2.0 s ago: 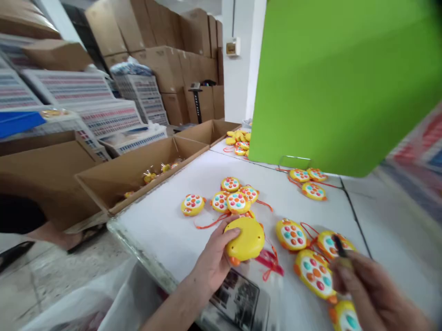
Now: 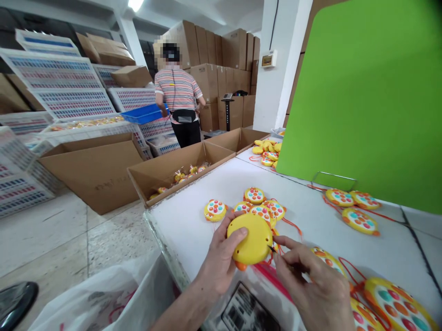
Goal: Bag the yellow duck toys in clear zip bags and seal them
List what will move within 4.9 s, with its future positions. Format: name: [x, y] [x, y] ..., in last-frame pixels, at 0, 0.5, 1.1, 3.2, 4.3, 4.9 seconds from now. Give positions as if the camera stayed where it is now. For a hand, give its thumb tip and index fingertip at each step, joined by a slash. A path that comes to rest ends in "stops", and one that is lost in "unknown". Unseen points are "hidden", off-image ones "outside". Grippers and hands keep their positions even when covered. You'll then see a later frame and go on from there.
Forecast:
yellow duck toy: [249, 238] [249, 239] [248, 239] [257, 256] [274, 280] [262, 262]
left hand: [248, 228]/[244, 216] [248, 229]/[244, 217] [246, 228]/[242, 217] [246, 238]/[268, 253] [280, 286]/[278, 262] [260, 246]/[260, 241]
right hand: [282, 255]/[284, 271] [279, 257]/[283, 272] [277, 256]/[282, 272] [297, 309]/[301, 272] [281, 249]/[271, 251] [288, 251]/[277, 241]

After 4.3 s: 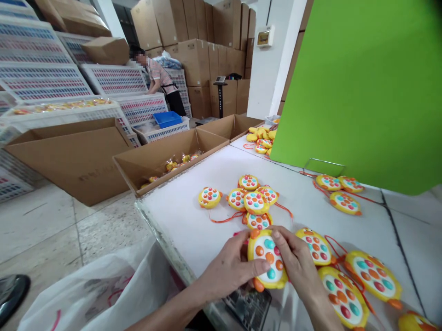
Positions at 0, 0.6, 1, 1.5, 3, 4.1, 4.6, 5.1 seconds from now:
yellow duck toy: [267, 258] [255, 244] [257, 237] [244, 202] [224, 180] stops
yellow duck toy: [345, 202] [345, 202] [345, 202] [340, 195] [266, 247] hidden hidden [279, 217]
left hand: [272, 264]/[271, 243] [254, 229]/[254, 225] [257, 239]/[253, 219] [246, 197]/[240, 189] [268, 239]/[256, 221] unknown
right hand: [273, 231]/[264, 233] [280, 232]/[270, 224] [267, 234]/[266, 224] [323, 202]/[332, 195] [278, 240]/[272, 229] unknown

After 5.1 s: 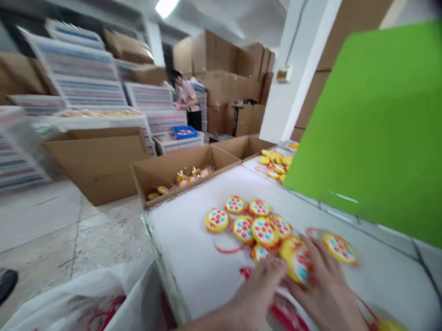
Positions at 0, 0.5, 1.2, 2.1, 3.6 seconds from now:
yellow duck toy: hidden [266, 276] [272, 291] [238, 246] [232, 250]
yellow duck toy: [340, 248] [340, 248] [340, 248] [342, 247] [275, 287]
left hand: [285, 261]/[291, 254] [273, 290]/[267, 256] [269, 305]/[276, 271] [236, 247]/[235, 239] [269, 287]/[261, 253]
right hand: [288, 273]/[301, 234] [287, 291]/[283, 265] [273, 283]/[274, 263] [338, 258]/[351, 248] [298, 317]/[292, 295]

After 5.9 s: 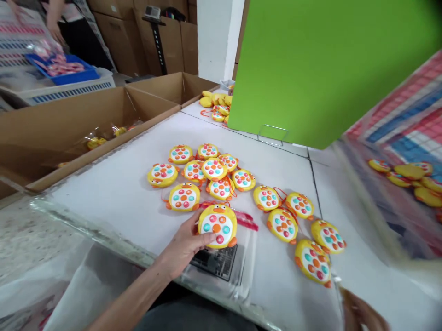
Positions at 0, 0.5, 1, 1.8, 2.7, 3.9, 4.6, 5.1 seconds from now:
yellow duck toy: [218, 225] [203, 226] [205, 223] [252, 186] [267, 209] [237, 225] [221, 272] [222, 271]
yellow duck toy: [283, 223] [283, 223] [240, 196] hidden [245, 191] stops
yellow duck toy: [328, 236] [314, 220] [281, 182] stops
yellow duck toy: [314, 260] [301, 242] [269, 201] stops
clear printed plastic bag: [220, 257] [220, 257] [220, 257] [217, 259] [218, 259] [217, 274] stops
left hand: [219, 233]/[217, 210] [204, 229]/[203, 209] [202, 223]/[205, 211] [221, 243]/[227, 228] [224, 241]/[226, 241] [221, 239]/[217, 244] [215, 224]/[215, 233] [216, 229]/[222, 236]

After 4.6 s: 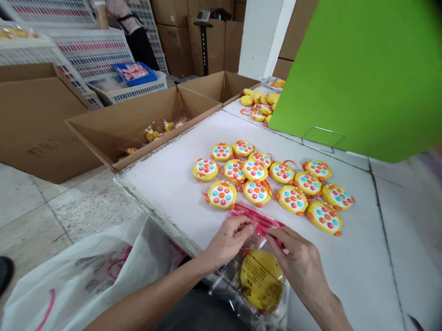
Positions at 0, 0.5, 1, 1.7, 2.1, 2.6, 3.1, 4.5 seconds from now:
yellow duck toy: [262, 279] [263, 278] [265, 272] [263, 273] [263, 270] [237, 244] hidden hidden
yellow duck toy: [292, 200] [292, 200] [292, 200] [292, 200] [292, 200] [292, 200] [296, 190] [274, 230]
clear printed plastic bag: [254, 279] [256, 278] [257, 274] [260, 271] [257, 277] [230, 250] hidden hidden
clear printed plastic bag: hidden hidden hidden hidden hidden [248, 259] [248, 259] [256, 267]
pink peel-off strip: [257, 226] [259, 227] [352, 278] [350, 272] stops
left hand: [257, 228]/[256, 236] [257, 232]/[262, 241] [254, 230]/[250, 232] [249, 230]/[247, 233] [241, 232]/[242, 239] [216, 220]/[207, 220] unknown
right hand: [270, 236]/[264, 235] [267, 227]/[265, 231] [374, 292]/[370, 280] [292, 259]/[291, 264] [293, 252]/[293, 258] [296, 221]/[292, 210] [296, 200]/[296, 184] [279, 238]/[281, 219]

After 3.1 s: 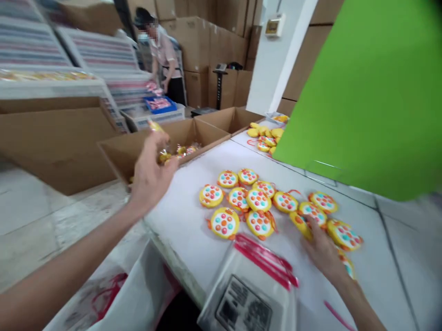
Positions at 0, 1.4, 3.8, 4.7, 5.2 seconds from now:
yellow duck toy: [228, 179] [228, 179] [290, 170] [287, 173] [287, 173]
yellow duck toy: [302, 225] [279, 268] hidden [282, 270] outside
yellow duck toy: [211, 195] [211, 195] [285, 184] [282, 189] [282, 189]
yellow duck toy: [248, 177] [248, 177] [311, 177] [310, 181] [310, 181]
yellow duck toy: [239, 199] [239, 199] [298, 204] stops
yellow duck toy: [258, 200] [258, 200] [312, 192] [312, 197] [312, 197]
yellow duck toy: [264, 188] [264, 188] [335, 192] [337, 201] [337, 201]
clear printed plastic bag: [250, 294] [260, 313] [244, 283] [254, 308] [256, 322]
right hand: [303, 235]/[302, 217] [285, 278]/[287, 256] unknown

